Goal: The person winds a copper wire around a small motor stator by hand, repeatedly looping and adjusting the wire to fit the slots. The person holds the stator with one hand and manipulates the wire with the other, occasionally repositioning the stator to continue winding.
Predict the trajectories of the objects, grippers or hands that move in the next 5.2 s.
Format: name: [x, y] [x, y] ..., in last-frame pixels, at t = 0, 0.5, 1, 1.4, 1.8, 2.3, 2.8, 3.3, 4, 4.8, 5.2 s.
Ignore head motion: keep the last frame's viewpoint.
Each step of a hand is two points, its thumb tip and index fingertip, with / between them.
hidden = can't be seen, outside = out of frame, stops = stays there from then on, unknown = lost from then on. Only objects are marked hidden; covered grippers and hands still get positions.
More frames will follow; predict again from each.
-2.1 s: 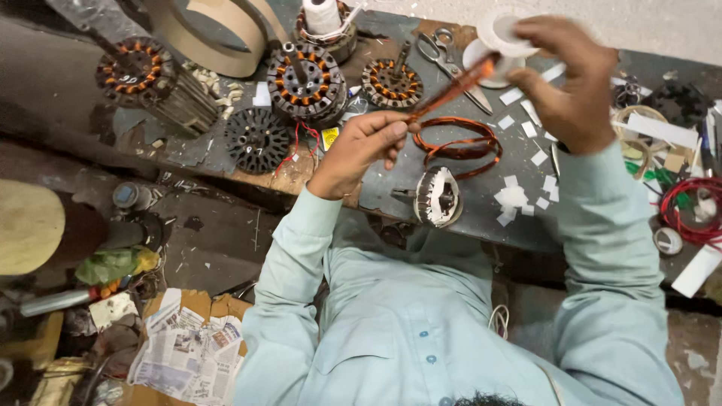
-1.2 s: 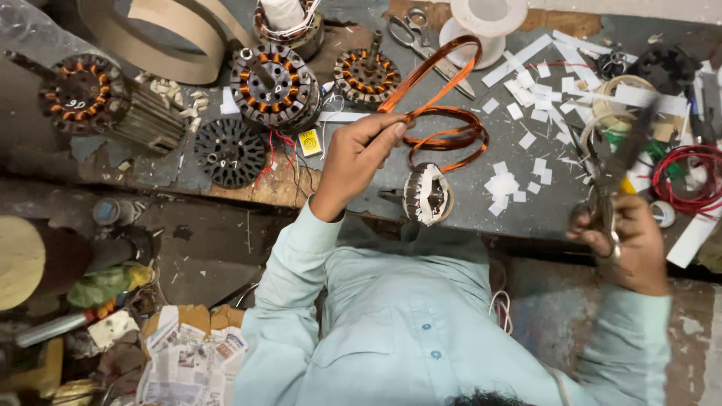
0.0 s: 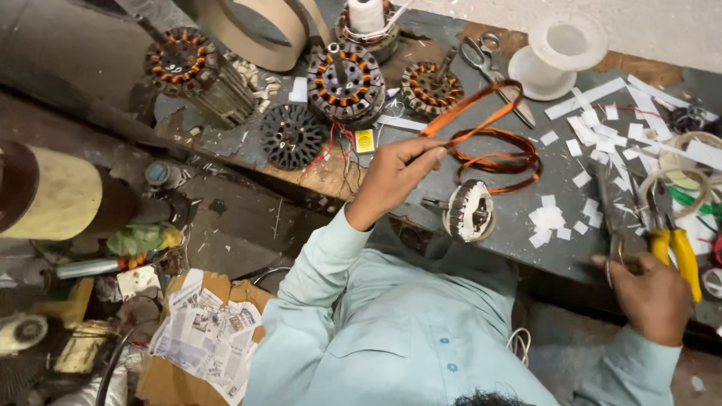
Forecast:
copper wire coil: [474, 111] [494, 160] [485, 152] [513, 140] [504, 143] [464, 216] [453, 213] [458, 208] [477, 197] [485, 204] [478, 206]
small stator with white slot insulation: [469, 211] [469, 211] [469, 211] [469, 211] [469, 211] [469, 211] [453, 218] [455, 221] [467, 222] stops
left hand: [441, 153]/[447, 147] [453, 190]/[464, 183] [433, 206]/[418, 144] [393, 203]/[406, 188] [436, 215]/[436, 177] [418, 236]/[428, 228] [419, 238]/[422, 226] [422, 230]/[423, 222] [488, 178]/[500, 166] [485, 175]/[500, 158] [471, 188]/[480, 175]
right hand: [601, 260]/[623, 262] [485, 217]/[480, 184] [461, 183]/[460, 169] [478, 168]/[481, 155] [470, 180]/[473, 170] [469, 244]/[469, 235] [465, 245]/[452, 236] [482, 227]/[484, 218] [492, 221]/[498, 210] [498, 235]/[499, 222] [496, 234]/[496, 220]

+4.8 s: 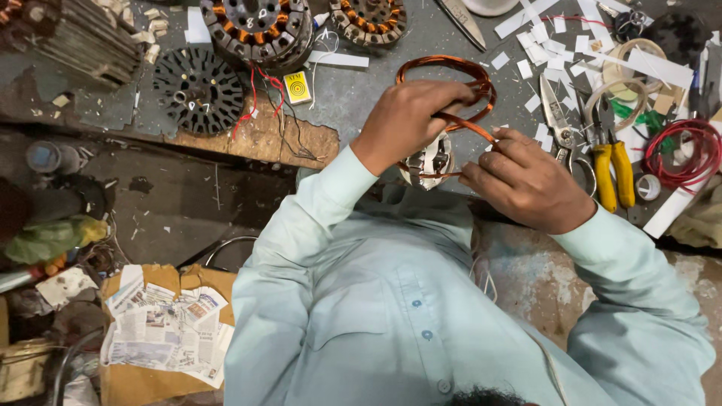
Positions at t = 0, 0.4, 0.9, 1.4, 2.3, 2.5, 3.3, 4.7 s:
copper wire coil: [451, 147] [443, 149] [441, 149] [427, 159] [428, 162] [434, 162] [453, 178] [411, 187]
small stator with white slot insulation: [428, 160] [428, 160] [428, 160] [429, 155] [425, 157] [427, 156] [411, 158] [427, 161]
left hand: [449, 111]/[467, 90] [435, 129]/[446, 113] [432, 125]/[463, 112] [405, 150]/[411, 137] [391, 170]/[405, 139] [388, 156]/[409, 124] [462, 190]/[472, 171] [384, 187]/[394, 174]
right hand: [466, 180]/[467, 167] [462, 178]/[464, 164] [473, 166]/[464, 104] [446, 162]/[443, 144] [451, 179]/[435, 151] [465, 178]/[449, 157] [456, 200]/[445, 190] [420, 187]/[415, 175]

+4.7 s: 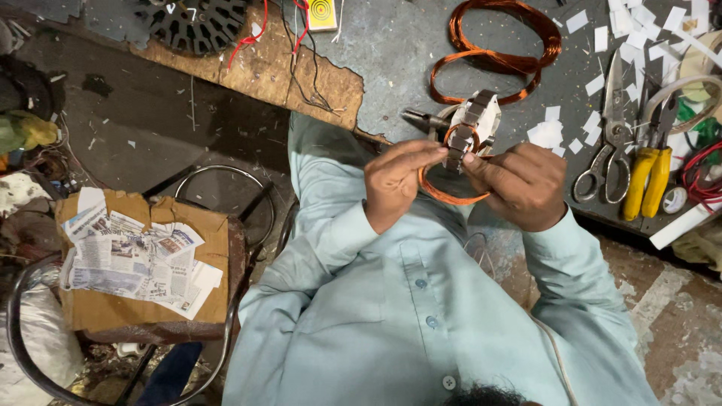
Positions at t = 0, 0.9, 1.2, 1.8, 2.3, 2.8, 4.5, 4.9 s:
copper wire coil: [456, 167] [465, 142] [465, 144] [463, 144] [461, 149] [461, 149] [472, 140] [456, 141]
left hand: [421, 157]/[440, 148] [446, 133]/[458, 110] [445, 133]/[454, 116] [446, 131]/[451, 116] [447, 135]/[452, 123] [444, 135]/[450, 121] [547, 26]/outside [517, 177]/[543, 147]
right hand: [466, 168]/[467, 157] [487, 152]/[488, 127] [487, 145]/[488, 128] [483, 139]/[487, 125] [485, 142]/[484, 132] [484, 144]/[481, 131] [496, 150]/[498, 133] [518, 172]/[520, 149]

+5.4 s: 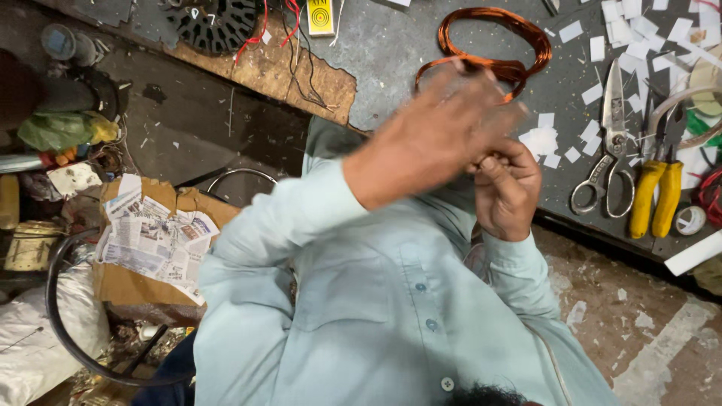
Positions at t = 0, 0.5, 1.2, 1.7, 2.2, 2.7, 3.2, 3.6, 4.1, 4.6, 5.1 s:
copper wire coil: [444, 137] [453, 144] [435, 135] [447, 140] [433, 130] [426, 127] [427, 133] [424, 120] [420, 112] [425, 110] [429, 108]
small stator with white slot insulation: [457, 122] [457, 131] [447, 120] [452, 113] [447, 104] [436, 105] [439, 108] [435, 98] [432, 96] [436, 92] [441, 91]
left hand: [476, 136]/[507, 106] [459, 75]/[466, 51] [460, 179]/[470, 158] [442, 175]/[452, 161] [410, 145]/[414, 132] [405, 136]/[409, 122] [402, 140]/[410, 131] [404, 124]/[399, 109] [406, 117]/[407, 92] [411, 116]/[416, 97] [398, 116]/[415, 94]
right hand: [492, 162]/[495, 150] [486, 164]/[489, 157] [462, 162]/[471, 139] [455, 155]/[451, 137] [446, 144]/[448, 137] [442, 154]/[440, 137] [439, 156]/[439, 140] [441, 142]/[444, 132] [441, 119]/[443, 107] stops

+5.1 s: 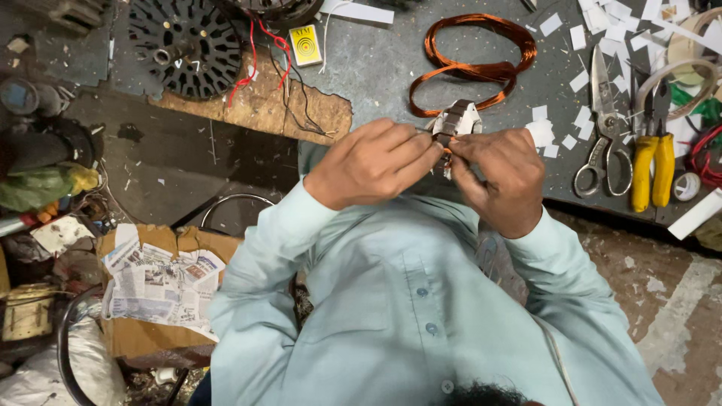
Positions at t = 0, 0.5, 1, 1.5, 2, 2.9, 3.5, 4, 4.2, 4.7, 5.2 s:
copper wire coil: [447, 151] [443, 155] [444, 157] [444, 160] [444, 159] [439, 163] [452, 157] [452, 157] [452, 157] [452, 157] [431, 155]
small stator with white slot insulation: [456, 133] [454, 136] [454, 142] [455, 144] [455, 144] [453, 145] [463, 148] [459, 142] [459, 142] [459, 142] [442, 142]
small white insulation paper piece: hidden hidden hidden hidden hidden hidden [557, 151] [502, 189] [482, 202] [457, 198] [441, 145]
left hand: [418, 162]/[433, 141] [424, 164]/[425, 139] [431, 153]/[436, 131] [431, 153]/[432, 134] [430, 153]/[431, 137] [421, 165]/[433, 137] [404, 161]/[414, 127] [471, 225]/[483, 205] [478, 213]/[482, 185] [446, 201]/[446, 189] [422, 167]/[417, 131]
right hand: [457, 156]/[458, 147] [457, 159]/[458, 150] [461, 155]/[465, 144] [459, 158]/[464, 146] [458, 153]/[467, 143] [451, 159]/[462, 152] [551, 160]/[554, 152] [506, 200]/[508, 190] [493, 207]/[497, 189] [458, 203]/[461, 193] [453, 152]/[454, 144]

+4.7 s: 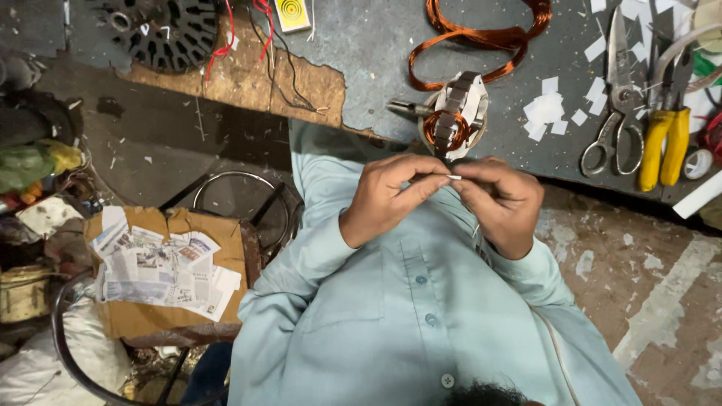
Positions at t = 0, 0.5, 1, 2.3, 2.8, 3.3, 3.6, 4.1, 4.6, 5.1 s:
copper wire coil: [446, 131] [427, 130] [425, 129] [448, 137] [436, 129] [436, 129] [436, 129] [435, 132] [439, 128] [445, 132]
small stator with white slot insulation: [456, 114] [440, 114] [440, 112] [457, 121] [448, 114] [448, 114] [448, 114] [448, 116] [451, 110] [458, 114]
small white insulation paper piece: [455, 177] [439, 119] [427, 115] hidden hidden hidden hidden hidden hidden hidden
small white insulation paper piece: hidden hidden hidden [538, 139] [469, 188] [436, 188] [431, 160] [419, 167] [422, 173] [424, 180]
left hand: [443, 180]/[443, 167] [418, 143]/[413, 103] [415, 142]/[410, 106] [414, 142]/[451, 114] [459, 197]/[465, 167] [421, 195]/[424, 181] [401, 173]/[398, 155] [402, 169]/[393, 157] [414, 160]/[392, 128] [418, 162]/[394, 129]
right hand: [455, 182]/[459, 171] [452, 126]/[453, 117] [444, 128]/[445, 117] [535, 157]/[550, 137] [478, 189]/[480, 173] [439, 191]/[445, 177] [445, 170]/[444, 158] [440, 176]/[427, 170] [464, 188]/[436, 178] [445, 180]/[426, 177]

